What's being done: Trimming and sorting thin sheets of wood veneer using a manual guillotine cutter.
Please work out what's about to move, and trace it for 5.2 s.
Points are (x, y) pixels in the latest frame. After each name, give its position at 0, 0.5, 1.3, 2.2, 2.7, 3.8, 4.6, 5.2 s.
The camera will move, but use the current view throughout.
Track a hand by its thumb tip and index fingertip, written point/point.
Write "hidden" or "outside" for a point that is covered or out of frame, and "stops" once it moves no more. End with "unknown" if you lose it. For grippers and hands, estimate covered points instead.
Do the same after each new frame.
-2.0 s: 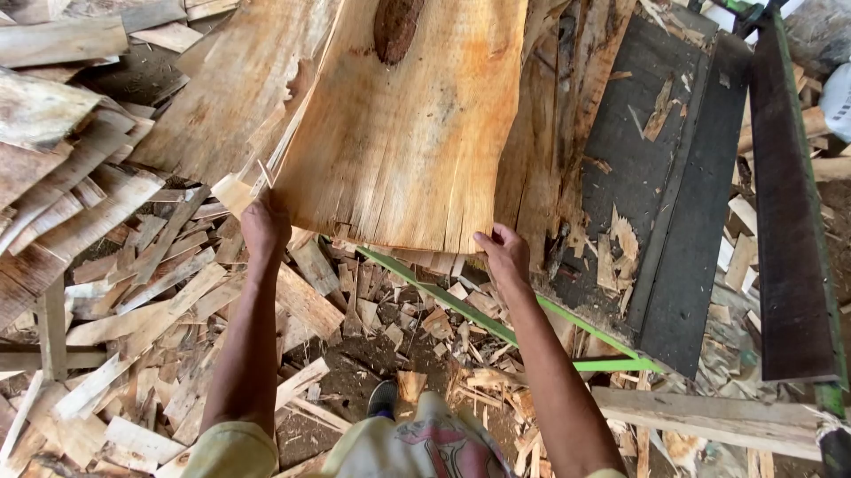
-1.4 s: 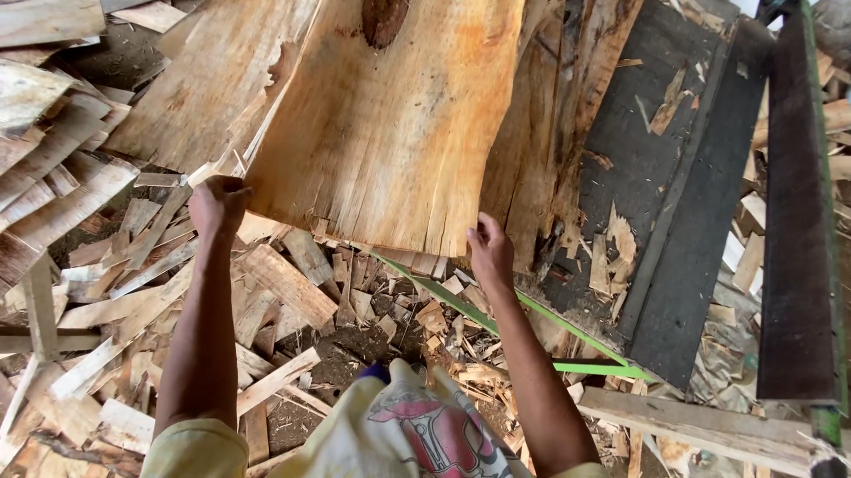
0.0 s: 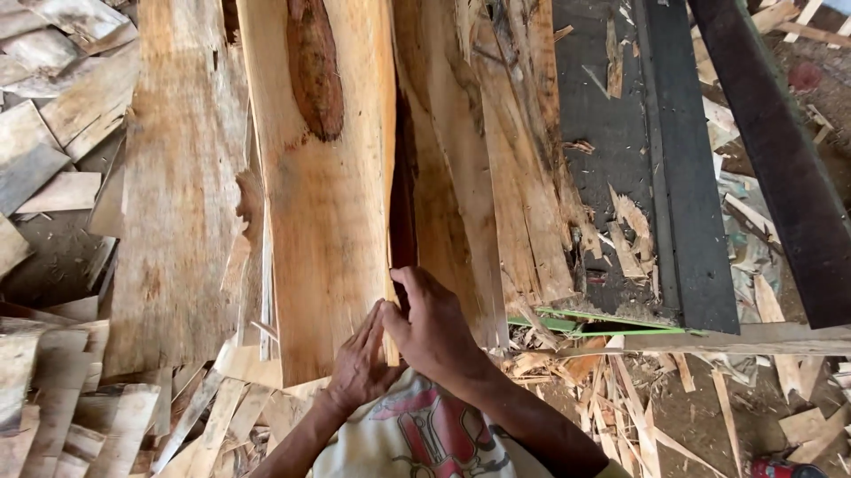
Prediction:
wide veneer sheet with dark knot: (330, 186) (357, 186) (430, 189) (400, 198) (353, 206) (183, 230) (150, 258) (153, 257)
long narrow veneer strip: hidden hidden hidden hidden hidden (377, 223) (366, 209) (418, 204)
left hand: (407, 364)/(382, 306) (401, 348)/(392, 309) (426, 308)/(398, 271) (394, 355)/(379, 318) (282, 354)/(243, 329) (46, 278)/(63, 249) (234, 334)/(218, 301) (310, 197)/(276, 158)
right hand: (383, 302)/(395, 273) (423, 284)/(441, 255) (562, 275)/(539, 263) (533, 295)/(512, 242) (477, 315)/(473, 257) (431, 317)/(454, 286) (424, 295)/(454, 255) (499, 300)/(518, 267)

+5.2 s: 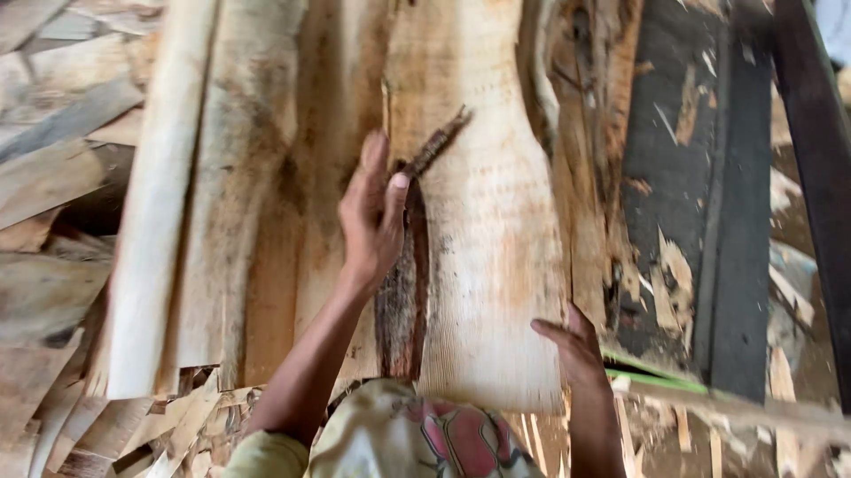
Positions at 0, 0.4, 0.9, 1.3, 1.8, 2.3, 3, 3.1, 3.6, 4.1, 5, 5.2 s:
long narrow veneer strip: (479, 212) (492, 219) (480, 219) (483, 221) (476, 225) (492, 229) (555, 257) (578, 271) (664, 351) (733, 315) (757, 309) (784, 312)
dark strip of bark: (428, 153) (428, 153) (428, 153) (426, 163) (405, 149) (325, 203) (366, 281) (366, 281) (366, 281) hidden hidden hidden
left hand: (400, 179)/(378, 137) (425, 183)/(410, 138) (405, 204)/(377, 168) (401, 216)/(383, 191) (391, 218)/(380, 211) (338, 278)/(325, 275) (484, 360)/(472, 319) (523, 390)/(508, 339) (602, 426)/(582, 383) (655, 399)/(648, 390) (627, 417)/(621, 407) (695, 474)/(677, 454)
right hand: (539, 323)/(561, 296) (543, 328)/(570, 302) (536, 326)/(562, 302) (535, 330)/(566, 306) (525, 332)/(563, 304) (526, 343)/(568, 323) (592, 416)/(615, 370) (611, 441)/(626, 396) outside outside/(761, 448) outside/(763, 476) outside/(775, 472)

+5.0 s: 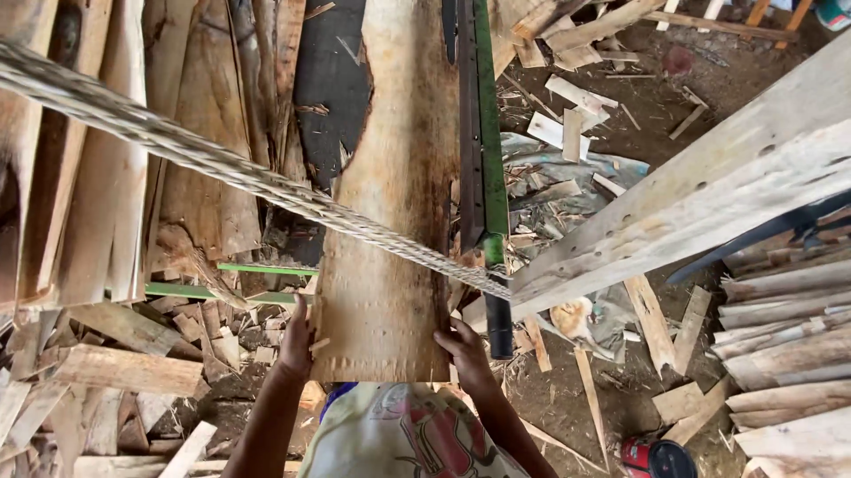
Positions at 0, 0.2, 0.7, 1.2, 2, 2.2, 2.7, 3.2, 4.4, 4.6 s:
long narrow veneer strip: (399, 179) (411, 173) (419, 155) (422, 145) (424, 147) (426, 146) (425, 136) (412, 137) (412, 132) (415, 130)
green guillotine blade arm with black handle: (481, 139) (481, 139) (495, 127) (492, 123) (484, 141) (501, 139) (483, 149) (493, 134) (496, 125) (498, 123)
left hand: (303, 303)/(323, 301) (359, 331)/(367, 323) (387, 285)/(376, 270) (396, 262)/(380, 247) (401, 227)/(389, 214) (401, 225)/(389, 212) (398, 224)/(390, 212) (391, 247)/(361, 215) (450, 268)/(427, 230) (432, 252)/(421, 222)
right hand: (435, 334)/(448, 319) (456, 329)/(467, 314) (532, 291)/(510, 283) (494, 295)/(506, 269) (479, 295)/(491, 282) (502, 285)/(513, 270) (476, 304)/(489, 287) (497, 289)/(509, 279) (492, 289)/(506, 273) (493, 294)/(503, 271)

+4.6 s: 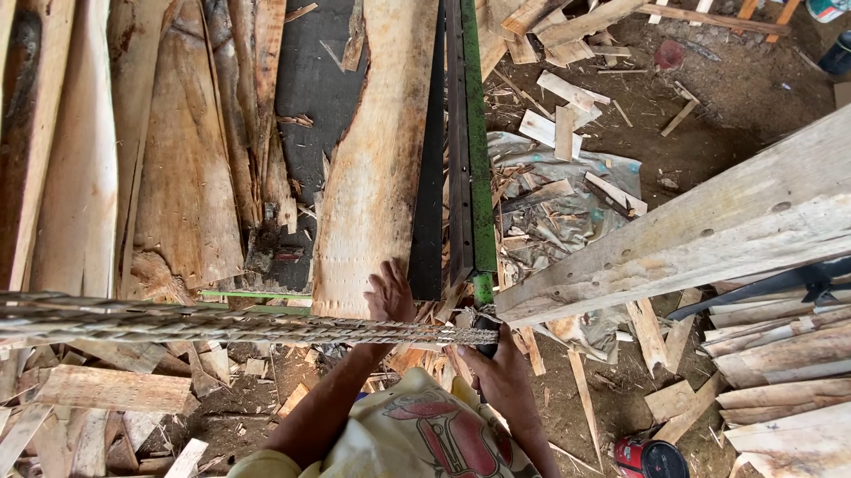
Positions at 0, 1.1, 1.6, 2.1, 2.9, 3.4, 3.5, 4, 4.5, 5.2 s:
long narrow veneer strip: (379, 159) (398, 172) (399, 197) (397, 198) (412, 185) (399, 185) (399, 185) (399, 185) (399, 185) (380, 170)
green guillotine blade arm with black handle: (468, 146) (459, 146) (453, 140) (441, 146) (449, 153) (466, 155) (467, 156) (457, 159) (445, 153) (437, 139)
left hand: (404, 291)/(391, 259) (356, 311)/(347, 288) (367, 371)/(370, 343) (364, 354)/(358, 322) (365, 321)/(369, 310) (404, 316)/(387, 280) (409, 318)/(392, 281) (372, 331)/(354, 303) (373, 351)/(346, 321) (352, 327)/(370, 310)
right hand: (462, 353)/(473, 325) (463, 349)/(476, 332) (478, 346)/(488, 329) (472, 353)/(481, 337) (475, 347)/(483, 326) (472, 339)/(481, 332) stops

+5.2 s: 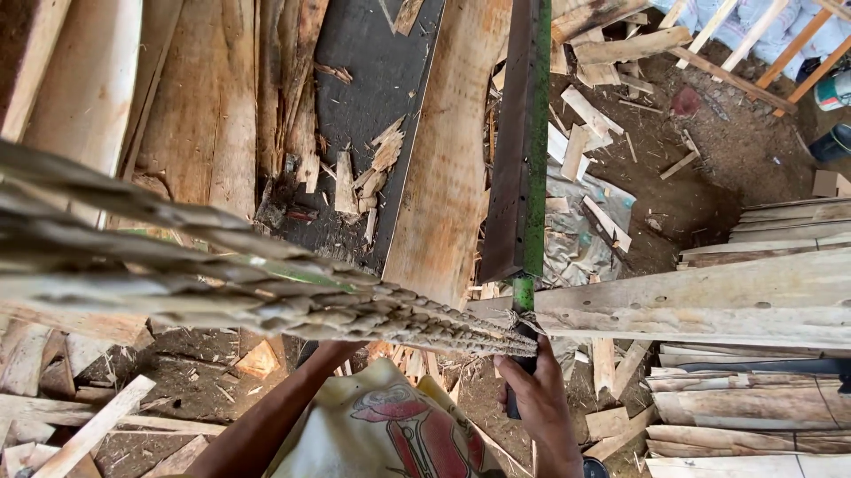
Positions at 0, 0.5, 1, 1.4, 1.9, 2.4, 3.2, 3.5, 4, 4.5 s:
long narrow veneer strip: (445, 159) (442, 172) (447, 176) (443, 170) (452, 156) (444, 162) (442, 141) (435, 130) (372, 162) (334, 234)
green guillotine blade arm with black handle: (520, 146) (524, 147) (522, 150) (506, 159) (504, 164) (499, 170) (518, 147) (508, 133) (488, 124) (521, 214)
left hand: (376, 313)/(390, 296) (382, 307)/(379, 273) (393, 308)/(384, 274) (391, 299)/(384, 266) (403, 262)/(398, 231) (397, 260)/(394, 230) (384, 261)/(385, 242) (381, 260)/(382, 247) (326, 303)/(329, 296) (308, 391)/(319, 380)
right hand: (498, 360)/(512, 337) (514, 361)/(516, 352) (508, 359)/(510, 349) (471, 363)/(485, 344) (469, 357)/(484, 337) (463, 357)/(475, 341) (473, 365)/(488, 352) (479, 360)/(497, 347) (473, 358)/(494, 345) (372, 415)/(401, 378)

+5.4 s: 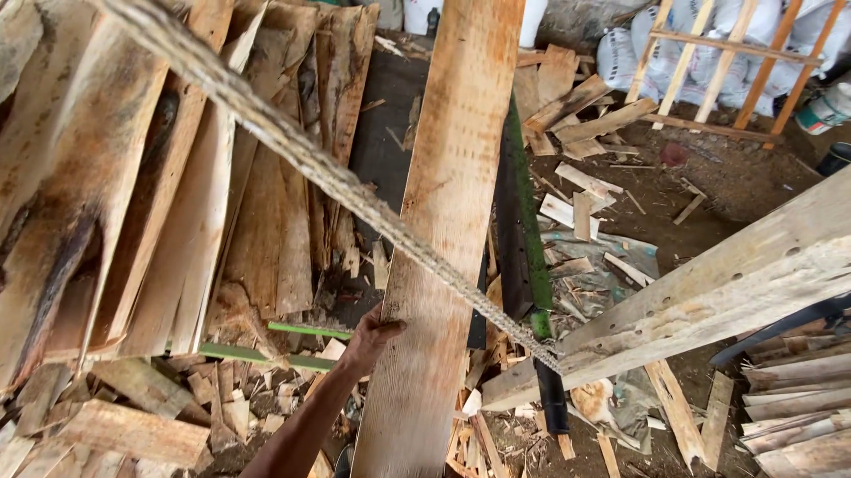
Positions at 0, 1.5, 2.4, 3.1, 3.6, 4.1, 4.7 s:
wide veneer sheet with dark knot: (66, 186) (66, 186) (66, 186) (66, 186) outside outside outside
pale curled veneer sheet: (186, 219) (186, 219) (186, 219) (186, 219) (172, 204) (106, 176) (106, 176)
left hand: (405, 325)/(403, 319) (410, 413)/(421, 404) (159, 348)/(138, 334) (171, 314)/(162, 300) (96, 306)/(106, 294) (172, 324)/(160, 301) (131, 332)/(111, 318)
right hand: (450, 458)/(451, 427) (433, 425)/(425, 409) (269, 355)/(270, 353) (228, 310)/(252, 288) (233, 303)/(262, 286) (198, 298)/(218, 277) (160, 292)/(181, 259)

